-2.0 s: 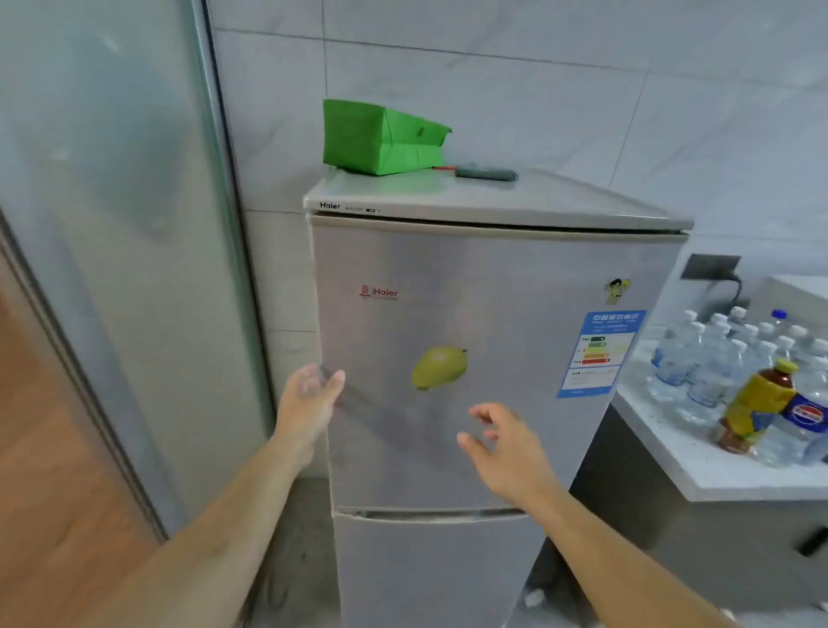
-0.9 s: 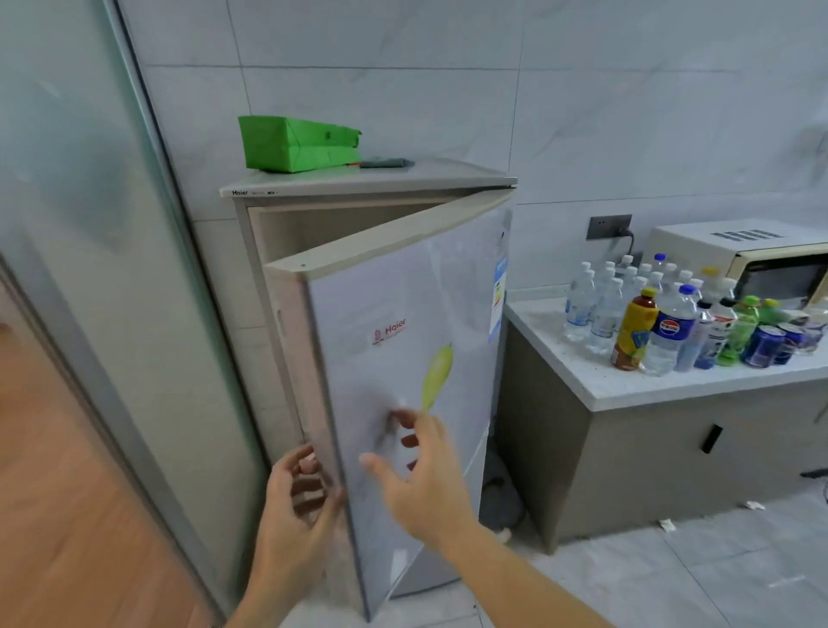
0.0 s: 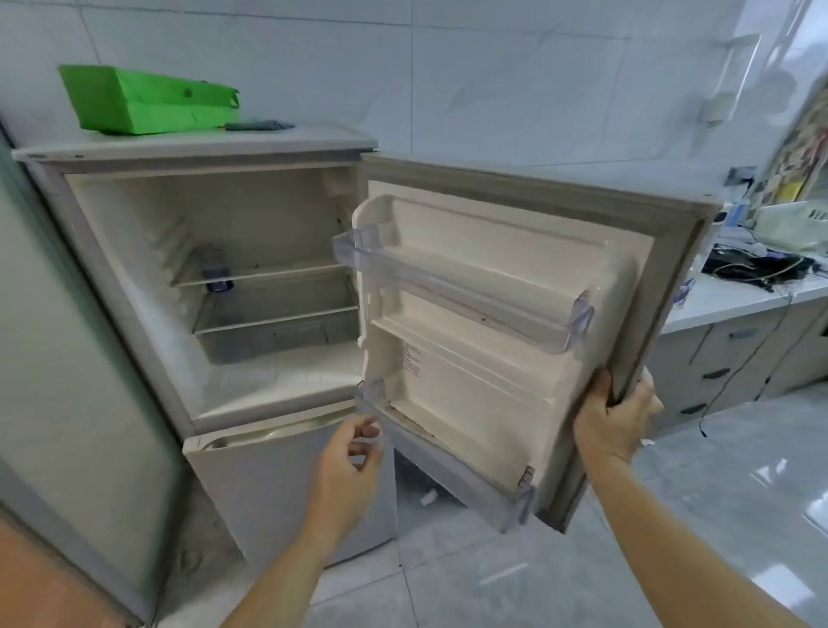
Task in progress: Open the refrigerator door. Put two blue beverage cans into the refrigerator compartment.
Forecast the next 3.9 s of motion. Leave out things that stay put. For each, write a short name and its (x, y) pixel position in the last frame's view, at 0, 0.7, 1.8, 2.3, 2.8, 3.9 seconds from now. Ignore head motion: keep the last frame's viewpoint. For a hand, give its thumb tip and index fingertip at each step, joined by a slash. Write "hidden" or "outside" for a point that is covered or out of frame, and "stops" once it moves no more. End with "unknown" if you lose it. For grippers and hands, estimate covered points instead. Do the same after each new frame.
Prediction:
silver upper refrigerator door: (498, 330) (474, 288) (446, 285) stops
left hand: (381, 441)/(381, 417) (491, 384)/(490, 371) (629, 342)/(639, 326) (688, 324)/(683, 309) (682, 319)/(649, 306) (662, 307)/(641, 293)
right hand: (603, 375)/(633, 369) (608, 282)/(606, 284) (626, 285)/(628, 285) (719, 330)/(721, 328) (724, 328)/(725, 326) (665, 302)/(667, 286)

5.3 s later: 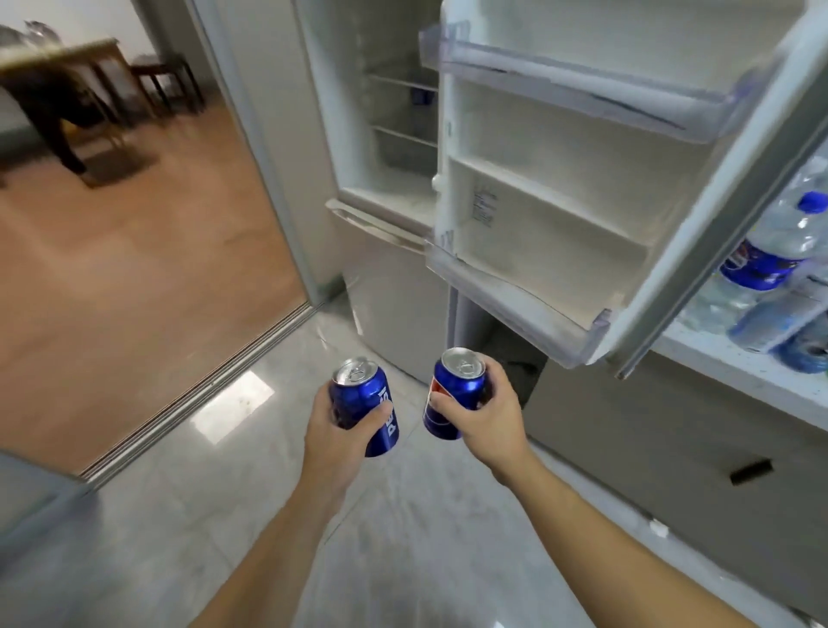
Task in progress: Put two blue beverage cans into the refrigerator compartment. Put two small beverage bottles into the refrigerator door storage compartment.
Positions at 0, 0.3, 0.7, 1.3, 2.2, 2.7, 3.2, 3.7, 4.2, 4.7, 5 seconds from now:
blue Pepsi can: (364, 405) (295, 353) (289, 237) (334, 152) (363, 134) (367, 136) (386, 123) (404, 115) (407, 115) (407, 115) hidden
blue Pepsi can: (454, 392) (362, 329) (346, 217) (372, 120) (391, 84) (381, 64) (381, 64) (381, 64) (381, 64) hidden hidden
left hand: (389, 411)/(358, 376) (311, 349)/(285, 326) (305, 232)/(282, 206) (339, 144)/(330, 128) (358, 119)/(355, 110) (364, 118)/(359, 108) (376, 103)/(373, 94) (349, 117)/(355, 101) (352, 120)/(354, 106) (373, 160)/(367, 140) (402, 249)/(400, 228)
right hand: (430, 401)/(461, 357) (346, 340)/(374, 303) (333, 233)/(357, 208) (366, 130)/(389, 126) (395, 95)/(407, 92) (395, 113)/(391, 102) (363, 122)/(368, 102) (377, 110)/(397, 97) (385, 123)/(400, 110) (405, 229)/(418, 221) (404, 371)/(429, 380)

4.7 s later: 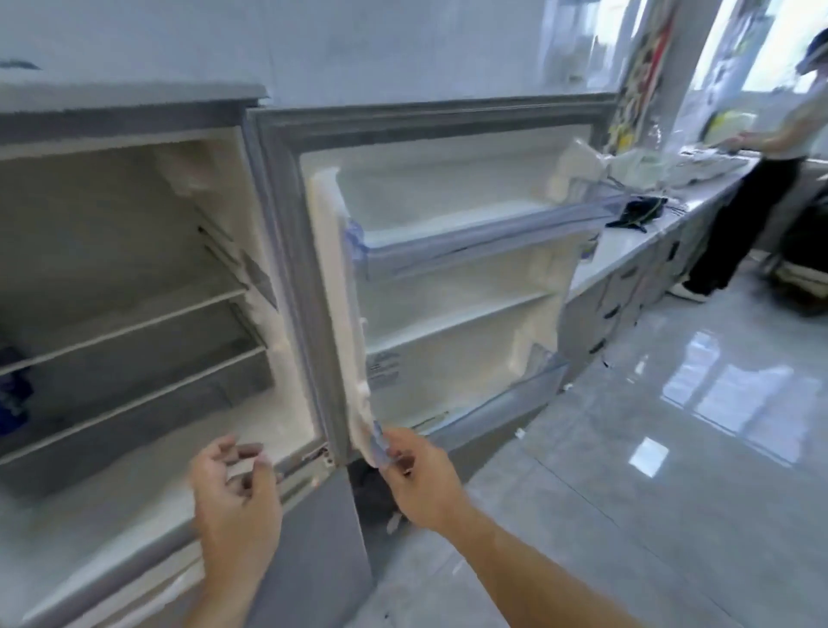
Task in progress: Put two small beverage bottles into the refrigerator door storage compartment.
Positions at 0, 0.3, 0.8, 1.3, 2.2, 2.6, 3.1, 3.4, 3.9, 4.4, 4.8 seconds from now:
small cola bottle with red cap: hidden hidden (546, 250) (546, 250) (546, 250) (546, 250) (546, 250) (550, 250) (569, 256) (555, 266) (563, 270)
small green bottle with yellow cap: hidden (558, 242) (558, 242) (558, 242) (558, 242) (558, 242) (558, 242) (561, 244) (580, 250) (571, 255) (583, 257)
left hand: (256, 460)/(242, 443) (438, 477)/(443, 457) (510, 519)/(509, 503) (577, 477)/(574, 465) (582, 398)/(578, 398) (587, 301)/(580, 295) (563, 234)/(548, 218) (560, 233)/(551, 228) (576, 238)/(566, 226) (579, 259)/(553, 253) (586, 265)/(568, 258)
right hand: (386, 468)/(379, 445) (586, 540)/(592, 512) outside unknown

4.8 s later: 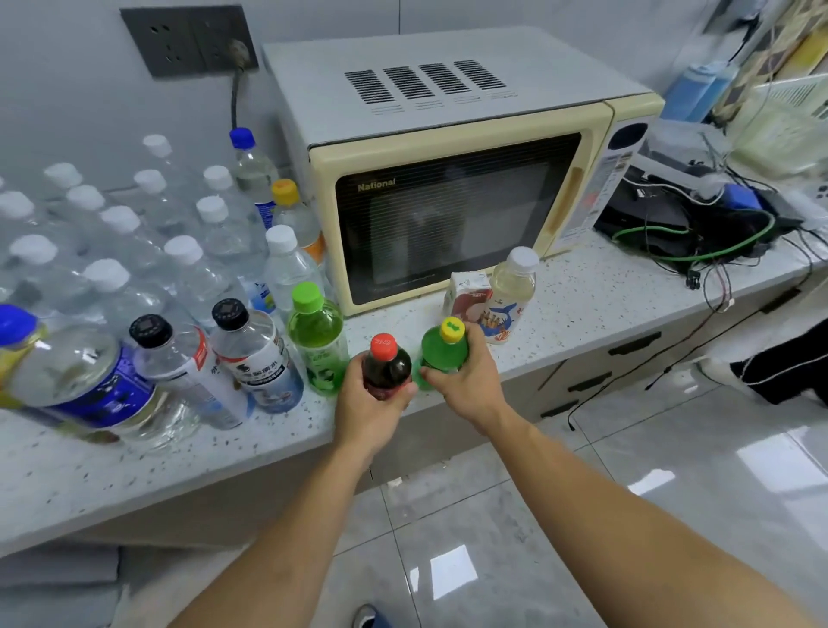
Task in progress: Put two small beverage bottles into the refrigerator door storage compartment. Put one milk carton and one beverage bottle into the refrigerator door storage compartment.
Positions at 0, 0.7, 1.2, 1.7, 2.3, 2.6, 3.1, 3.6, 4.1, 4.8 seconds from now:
small cola bottle with red cap: (384, 368) outside outside hidden outside outside outside outside stops
small green bottle with yellow cap: (444, 352) (378, 594) outside hidden outside outside outside outside stops
left hand: (416, 386)/(386, 356) outside outside unknown
right hand: (423, 374)/(447, 337) outside/(372, 580) outside unknown

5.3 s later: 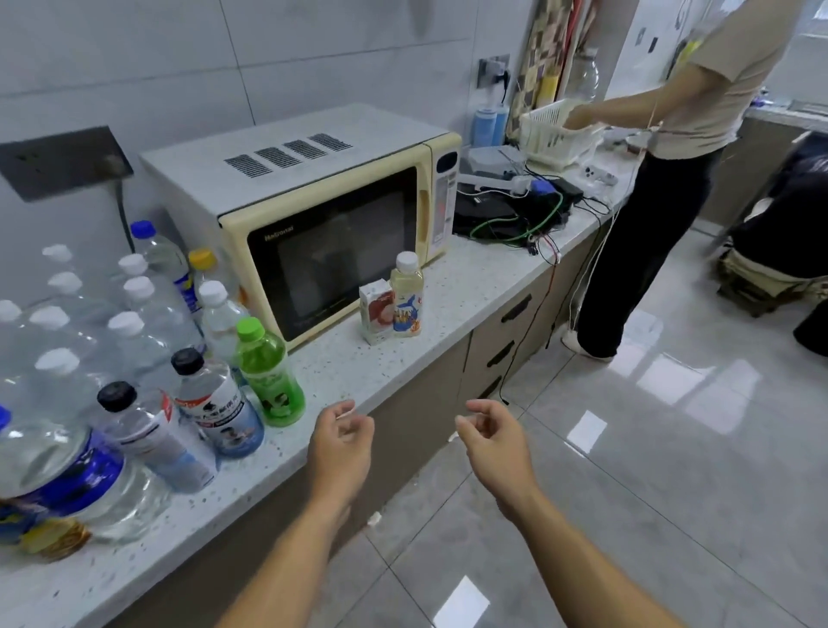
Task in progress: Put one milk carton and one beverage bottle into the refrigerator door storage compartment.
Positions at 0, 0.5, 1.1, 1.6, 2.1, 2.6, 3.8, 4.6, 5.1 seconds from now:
white and red milk carton: (376, 311) (376, 311) (375, 311) (366, 371) (325, 524) outside outside outside outside
pale yellow drink bottle with white cap: (406, 295) (406, 295) (406, 291) (420, 344) (399, 467) outside outside outside outside
left hand: (365, 414)/(355, 400) (389, 304)/(346, 290) (381, 314)/(368, 302) (349, 362)/(355, 358) (350, 513)/(323, 486) outside outside outside unknown
right hand: (459, 416)/(465, 404) (437, 288)/(446, 274) (398, 306)/(407, 273) (408, 351)/(417, 324) (385, 484)/(393, 437) outside outside outside outside

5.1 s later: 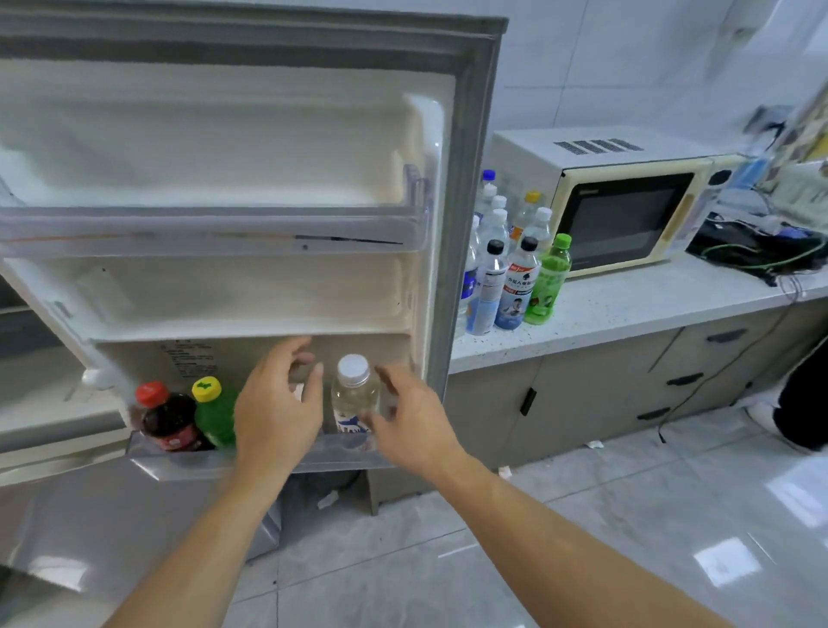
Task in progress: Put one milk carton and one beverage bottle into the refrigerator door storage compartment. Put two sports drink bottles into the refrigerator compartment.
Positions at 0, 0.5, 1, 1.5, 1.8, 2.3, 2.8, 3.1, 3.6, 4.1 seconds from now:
green tea bottle with lime cap: (549, 280) (549, 280) (549, 280) (549, 280) (549, 280) (564, 267) (594, 249) (623, 222) stops
black-capped sports drink bottle with silver and red label: (486, 287) (486, 287) (486, 287) (486, 287) (486, 287) (486, 287) (486, 287) (486, 287) (493, 291) (511, 299)
black-capped sports drink bottle with white and blue label: (517, 284) (517, 284) (517, 284) (517, 284) (517, 284) (517, 284) (517, 284) (517, 284) (519, 284) (542, 291)
left hand: (314, 366)/(307, 336) (446, 406)/(446, 396) (551, 410)/(562, 442) (541, 393)/(550, 385) (549, 320)/(544, 304) (524, 285)/(515, 266) (522, 277)/(513, 256) (514, 261)/(500, 237) (516, 257)/(501, 244) (530, 262)/(519, 246)
right hand: (361, 414)/(369, 375) (536, 402)/(527, 413) (654, 411)/(659, 425) (626, 377)/(630, 376) (590, 314)/(596, 301) (545, 289)/(567, 259) (557, 280)/(574, 256) (565, 254)/(591, 233) (523, 254)/(521, 239) (553, 256)/(550, 251)

